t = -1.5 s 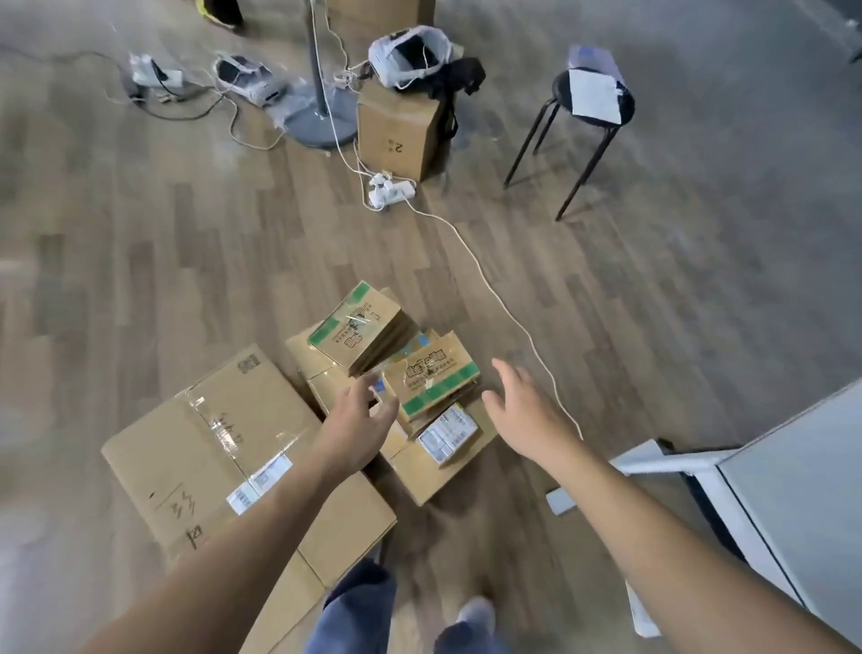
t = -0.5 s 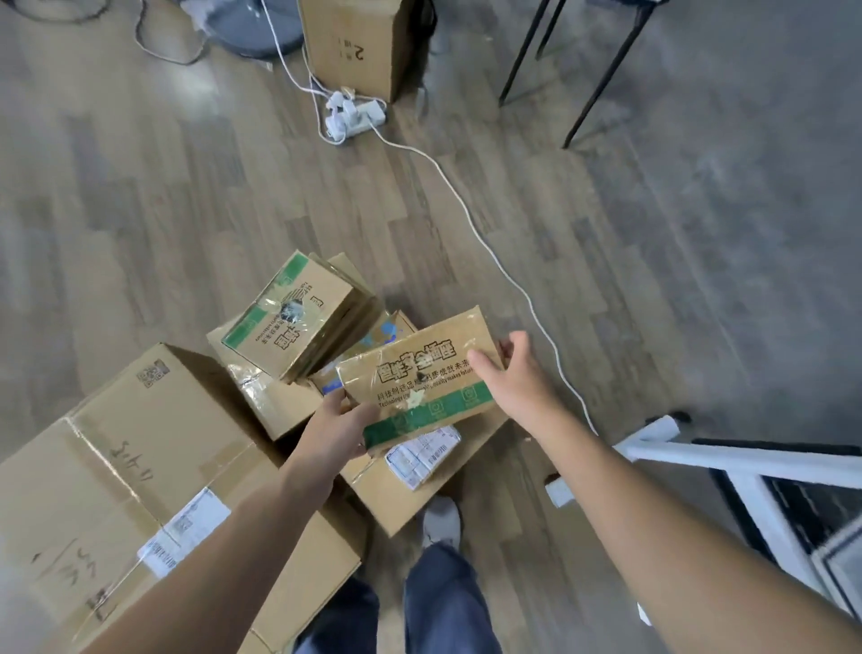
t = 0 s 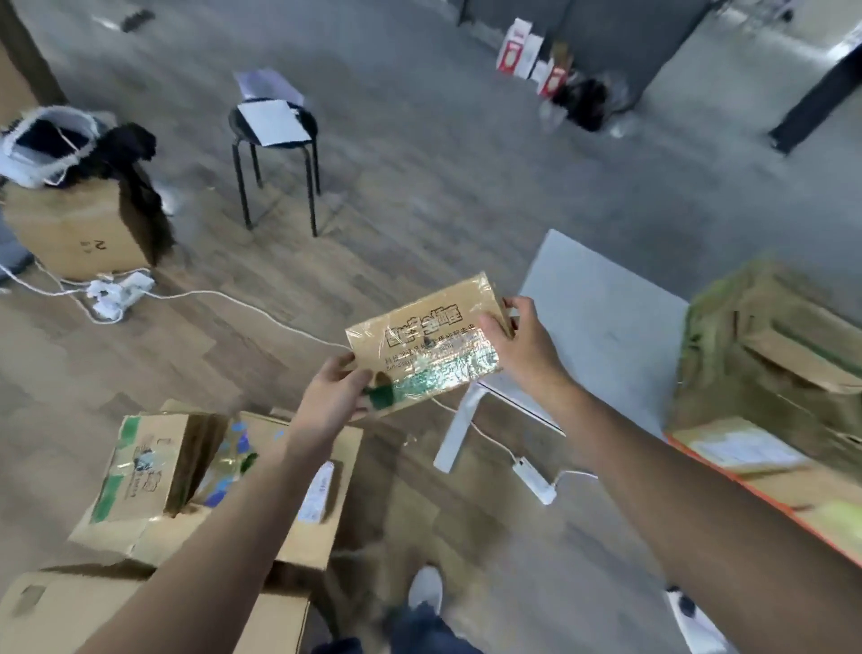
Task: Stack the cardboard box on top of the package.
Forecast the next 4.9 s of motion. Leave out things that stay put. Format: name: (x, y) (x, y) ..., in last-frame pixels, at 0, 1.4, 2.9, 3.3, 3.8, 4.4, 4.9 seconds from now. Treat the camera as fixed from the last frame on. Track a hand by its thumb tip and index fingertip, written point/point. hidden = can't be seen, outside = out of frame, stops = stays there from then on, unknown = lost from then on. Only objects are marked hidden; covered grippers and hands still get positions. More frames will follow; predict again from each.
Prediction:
small green-striped cardboard box with clear tape: (428, 344) outside outside outside outside outside outside
left hand: (365, 376)/(363, 360) outside outside outside outside outside (686, 526)/(650, 474)
right hand: (481, 313)/(497, 308) outside outside outside outside outside (731, 469)/(696, 436)

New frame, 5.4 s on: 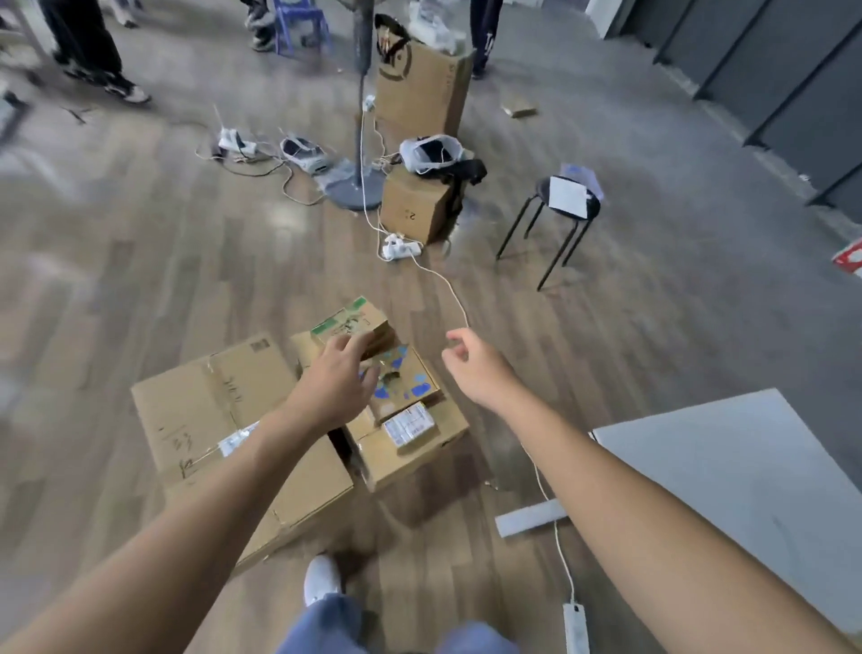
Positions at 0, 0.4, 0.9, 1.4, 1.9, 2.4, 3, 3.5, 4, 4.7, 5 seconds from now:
green-striped cardboard box with a round hole: (347, 322) (347, 322) (351, 324) (362, 321) (446, 280) (579, 349) outside outside outside outside outside
left hand: (375, 362)/(370, 329) (343, 329)/(333, 309) (351, 344)/(343, 343) (362, 338)/(360, 338) (422, 291)/(420, 286) (594, 337)/(593, 291) outside outside outside outside outside
right hand: (445, 348)/(445, 335) (400, 302)/(401, 297) (382, 313)/(386, 308) (390, 305)/(395, 306) (473, 262)/(490, 256) (589, 325)/(610, 277) outside outside outside outside outside

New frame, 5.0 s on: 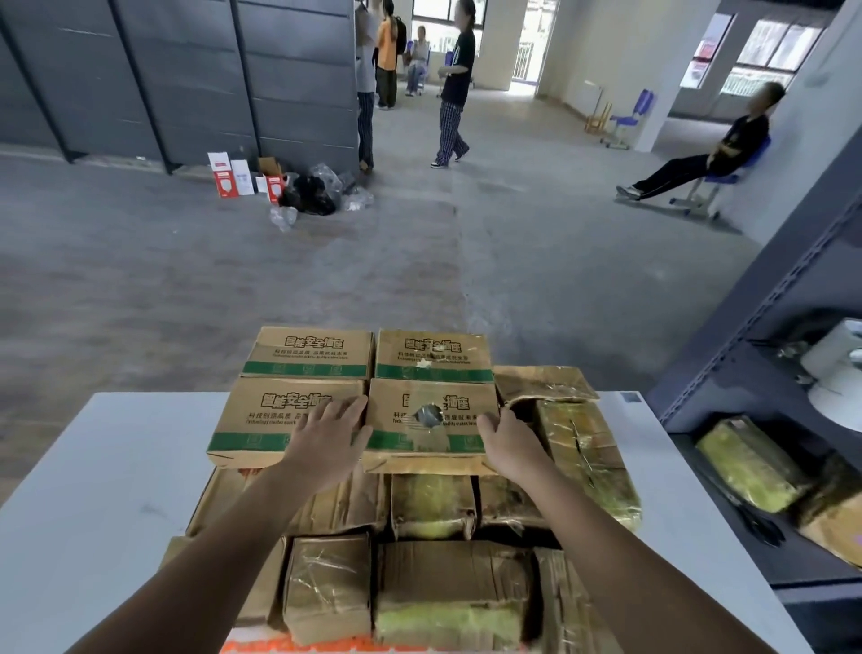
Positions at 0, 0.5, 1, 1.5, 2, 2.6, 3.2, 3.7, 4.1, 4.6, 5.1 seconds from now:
left hand: (366, 426)/(358, 397) (361, 453)/(347, 415) outside unknown
right hand: (481, 414)/(494, 416) (432, 409)/(444, 382) (14, 615)/(36, 552) unknown

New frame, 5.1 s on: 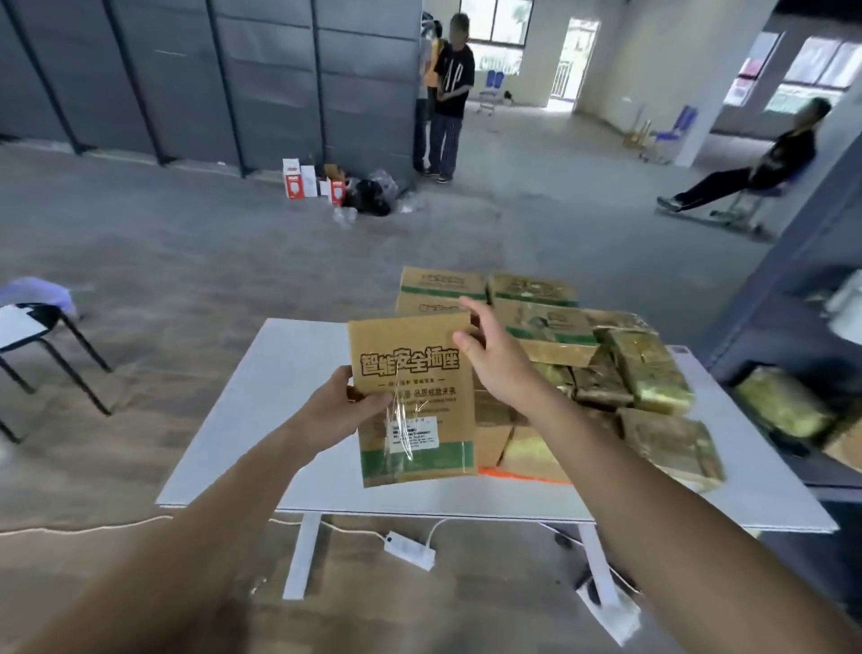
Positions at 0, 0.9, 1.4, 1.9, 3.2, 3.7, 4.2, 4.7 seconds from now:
flat green-striped cardboard box with a white label: (414, 398) (462, 392) (448, 379) (446, 378) (420, 370) stops
left hand: (390, 396)/(373, 376) (469, 348)/(475, 345) (405, 335)/(406, 362) (406, 342)/(404, 357) outside outside outside outside
right hand: (453, 334)/(458, 298) (490, 334)/(505, 333) (493, 345)/(502, 364) (485, 357)/(505, 347) outside outside outside outside

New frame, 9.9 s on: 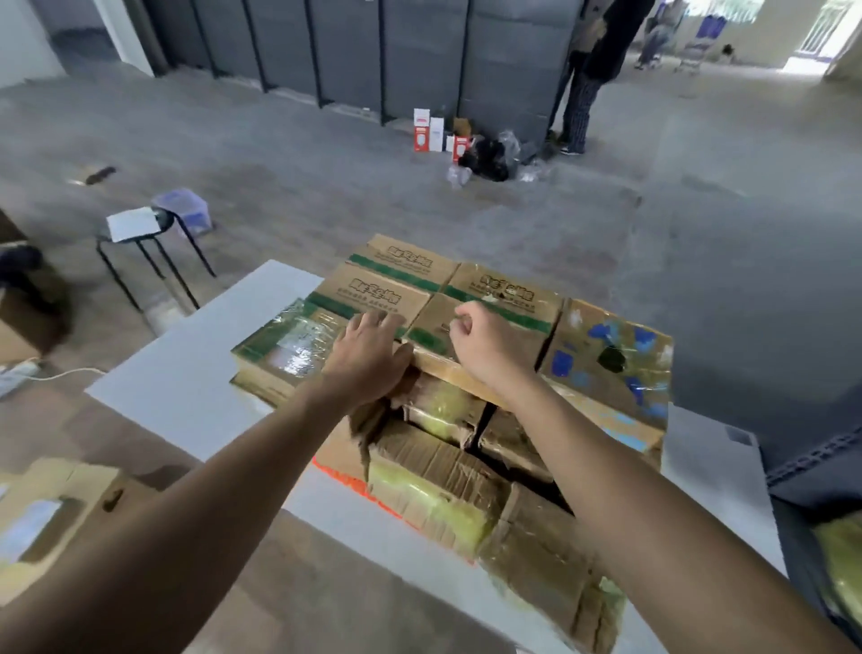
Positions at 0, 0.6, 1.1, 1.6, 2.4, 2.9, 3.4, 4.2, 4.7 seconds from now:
tiny cardboard box with a shipping label: (30, 530) (30, 530) (30, 530) (30, 530) outside outside (35, 341) (335, 417) (435, 408)
left hand: (411, 340)/(404, 313) outside outside outside outside outside outside/(25, 315) (316, 373)/(347, 368) (378, 374)/(395, 351)
right hand: (455, 316)/(457, 307) outside outside outside outside/(8, 456) outside (20, 294)/(39, 293) (352, 379)/(384, 381) (469, 398)/(488, 419)

